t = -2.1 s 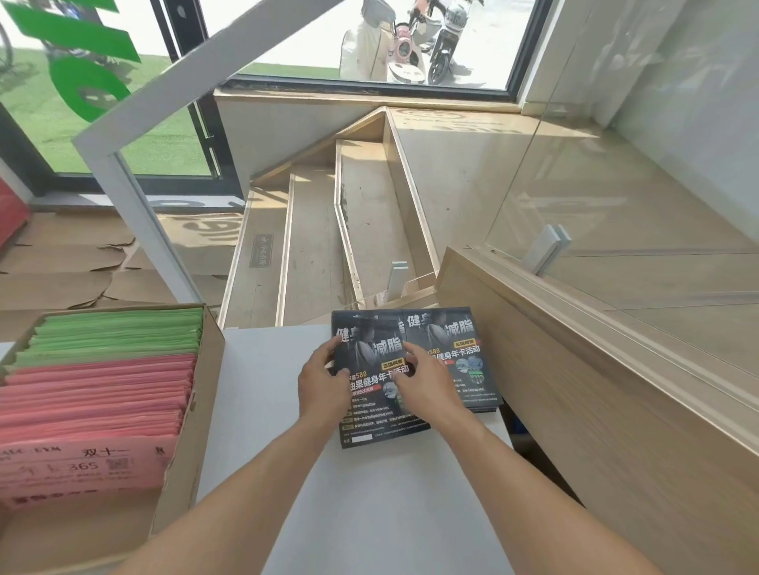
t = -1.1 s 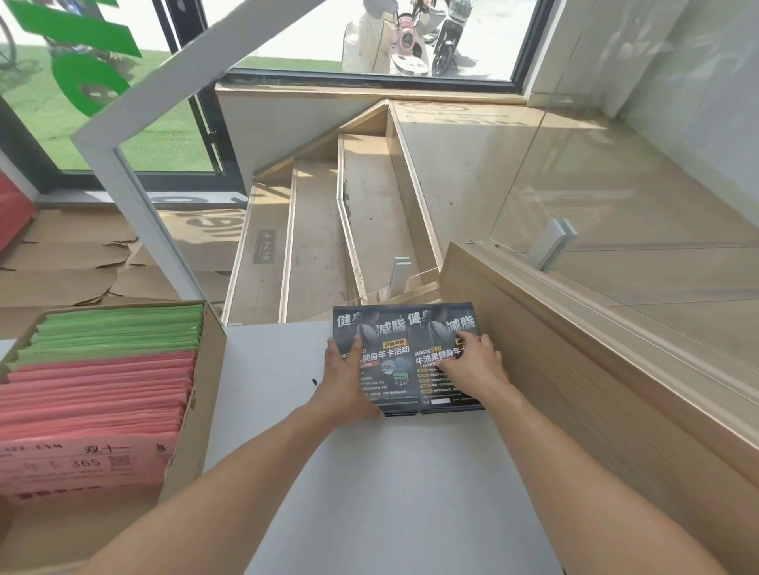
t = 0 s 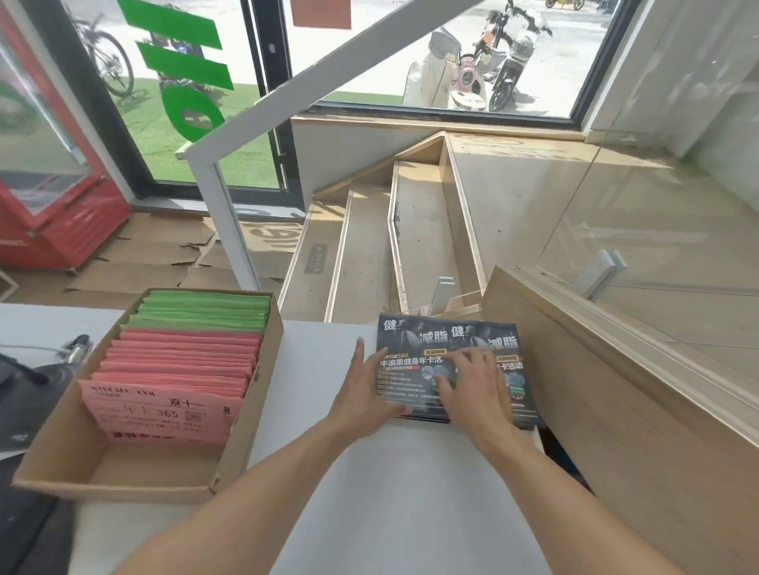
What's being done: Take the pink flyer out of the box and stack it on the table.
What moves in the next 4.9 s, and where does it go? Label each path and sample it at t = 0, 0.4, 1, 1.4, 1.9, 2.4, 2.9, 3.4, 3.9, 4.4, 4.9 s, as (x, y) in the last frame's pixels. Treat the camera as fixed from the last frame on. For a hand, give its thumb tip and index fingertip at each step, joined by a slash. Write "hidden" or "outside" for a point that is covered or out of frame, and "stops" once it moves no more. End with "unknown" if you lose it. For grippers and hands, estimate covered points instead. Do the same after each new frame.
bundle of pink 365 flyers: (160, 414) (160, 414) (160, 414) (152, 429) (148, 430) (145, 436) (144, 437) (142, 442) (91, 437) (319, 487) (400, 509)
left hand: (411, 409)/(385, 346) (274, 417)/(264, 386) (128, 426)/(124, 376) (120, 424)/(121, 388) (123, 423)/(125, 393) (122, 425)/(126, 399) (123, 424)/(127, 394) (124, 432)/(120, 422) (87, 428)/(59, 405) (296, 461)/(286, 448) (360, 515)/(347, 474)
right hand: (438, 371)/(445, 353) (289, 410)/(282, 382) (177, 435)/(169, 386) (189, 433)/(168, 401) (189, 432)/(170, 401) (183, 434)/(165, 412) (184, 437)/(163, 418) (179, 434)/(160, 403) (170, 411)/(149, 396) (376, 469)/(383, 432) (444, 519)/(450, 479)

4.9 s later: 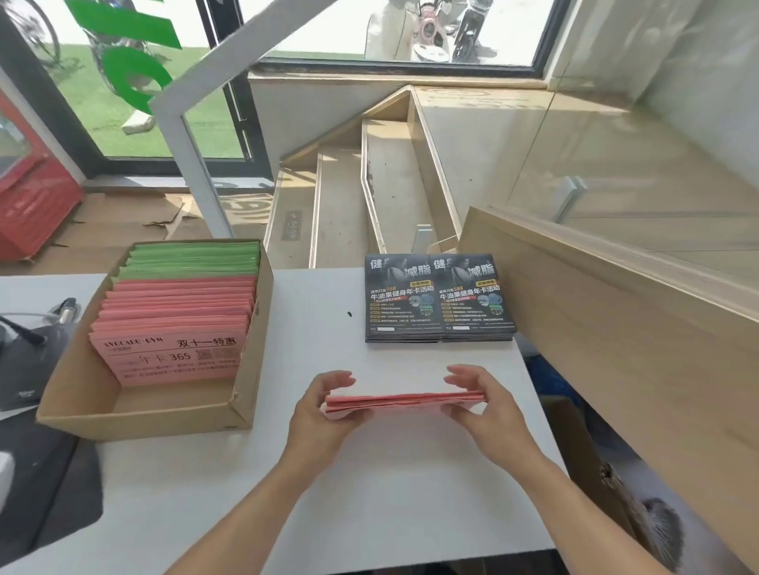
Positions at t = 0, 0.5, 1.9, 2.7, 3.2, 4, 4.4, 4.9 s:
bundle of pink 365 flyers: (406, 402) (401, 395) (461, 369) (460, 369) (470, 368) stops
left hand: (371, 414)/(356, 383) (346, 405)/(346, 383) (416, 400)/(415, 344) (420, 397)/(411, 344) (389, 376)/(375, 330) (141, 351)/(128, 311) (138, 348)/(124, 308) (136, 348)/(132, 313)
right hand: (443, 409)/(446, 375) (450, 396)/(446, 381) (511, 366)/(514, 355) (505, 366)/(502, 353) (423, 364)/(417, 345) (198, 351)/(197, 307) (209, 359)/(197, 341) (210, 358)/(192, 335)

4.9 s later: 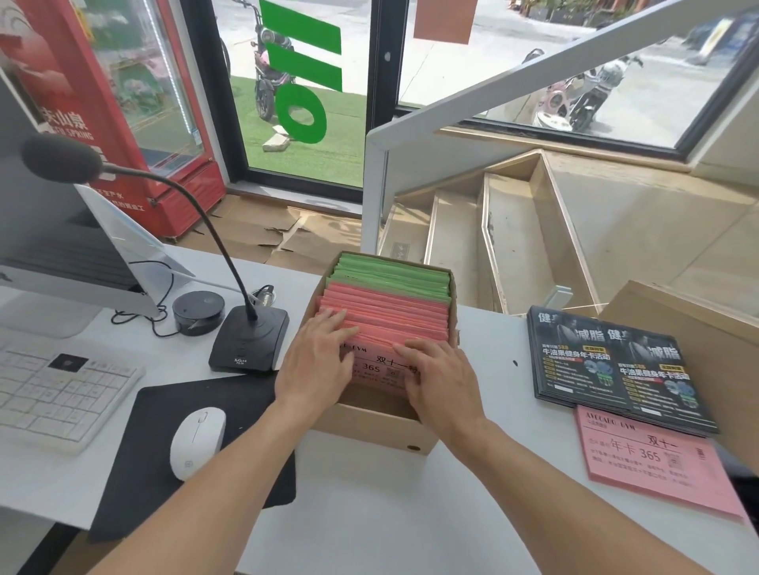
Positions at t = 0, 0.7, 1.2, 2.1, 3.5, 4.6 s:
bundle of pink 365 flyers: (377, 366) (377, 368) (378, 370) (380, 375) (379, 367) (607, 490)
left hand: (352, 347)/(354, 314) (351, 353)/(355, 312) (350, 357)/(353, 343) (350, 356)/(353, 343) (354, 358)/(353, 335) (570, 488)/(568, 482)
right hand: (410, 374)/(398, 347) (410, 378)/(396, 355) (413, 369)/(389, 344) (414, 380)/(396, 360) (420, 371)/(397, 353) (659, 516)/(661, 494)

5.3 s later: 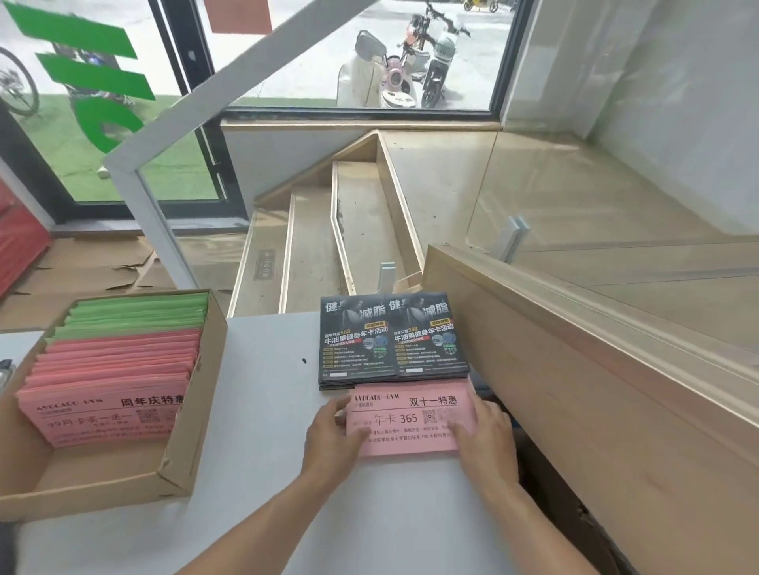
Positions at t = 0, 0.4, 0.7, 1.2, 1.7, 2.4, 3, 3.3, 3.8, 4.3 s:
bundle of pink 99 anniversary flyers: (104, 414) (104, 414) (104, 414) (104, 414) (104, 414) (104, 414) (92, 427) (88, 429) (95, 430) (63, 430)
left hand: (367, 431)/(355, 399) (369, 449)/(370, 394) (376, 443)/(386, 403) (378, 440)/(385, 424) (372, 449)/(371, 436) (73, 423)/(67, 390) (59, 422)/(59, 382) (58, 420)/(57, 381) (58, 422)/(57, 379) (50, 432)/(46, 415)
right hand: (451, 420)/(464, 390) (452, 441)/(446, 397) (460, 430)/(455, 391) (452, 430)/(440, 392) (433, 437)/(421, 409) (143, 412)/(138, 377) (149, 422)/(131, 412) (141, 423)/(122, 374) (151, 422)/(128, 410) (128, 412)/(92, 405)

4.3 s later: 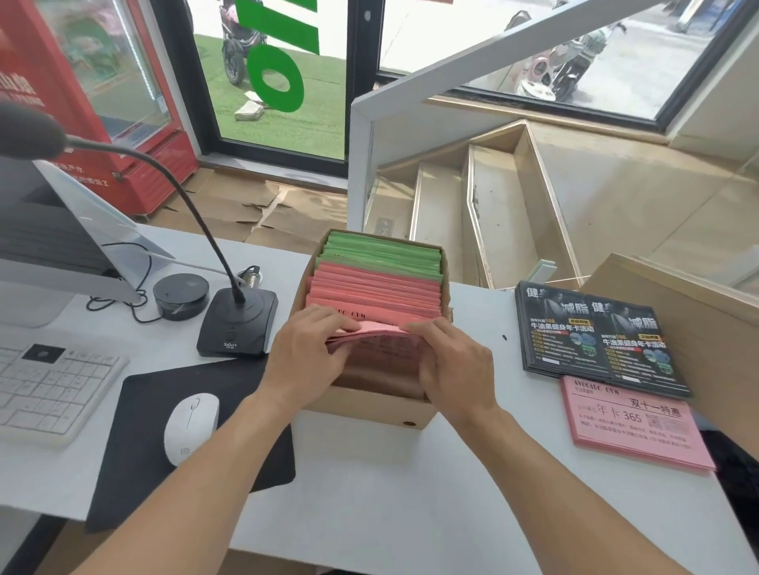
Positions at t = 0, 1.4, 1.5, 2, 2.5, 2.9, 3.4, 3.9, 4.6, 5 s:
bundle of pink 99 anniversary flyers: (374, 343) (591, 456) (592, 451) (634, 429) (632, 420) (627, 420) (628, 419) (639, 422) stops
left hand: (351, 341)/(355, 326) (527, 442)/(532, 401) (524, 439)/(532, 394) (565, 407)/(562, 348) (594, 417)/(561, 347) (619, 454)/(588, 395) (575, 431)/(589, 384) (589, 450)/(583, 392) (396, 350)/(390, 310) (357, 338)/(353, 286)
right hand: (424, 343)/(403, 328) (639, 471)/(642, 448) (642, 466)/(648, 443) (684, 433)/(726, 390) (676, 421)/(700, 395) (664, 450)/(650, 405) (667, 451)/(651, 414) (663, 447)/(641, 402) (432, 357)/(422, 322) (401, 343)/(394, 309)

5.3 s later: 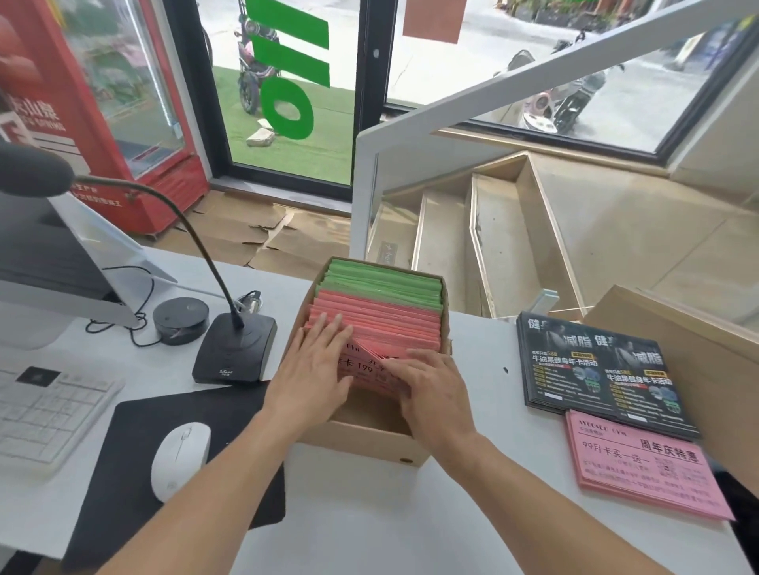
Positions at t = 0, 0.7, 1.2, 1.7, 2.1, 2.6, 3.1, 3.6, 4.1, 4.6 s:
bundle of pink 199 flyers: (369, 366) (371, 379) (370, 380) (407, 353) (591, 470) (635, 518) (659, 569) (677, 558) (675, 553) (670, 553)
left hand: (355, 368)/(350, 315) (349, 369)/(350, 323) (349, 365)/(351, 323) (363, 352)/(364, 339) (534, 460)/(538, 457) (569, 505)/(588, 499) (606, 543)/(577, 471) outside/(625, 485) outside/(634, 490) outside/(623, 529)
right hand: (403, 383)/(383, 363) (408, 386)/(386, 373) (405, 380)/(378, 355) (489, 356)/(460, 334) (665, 480)/(634, 452) (702, 543)/(696, 494) outside/(739, 533) outside/(730, 537) outside/(710, 539) outside/(688, 525)

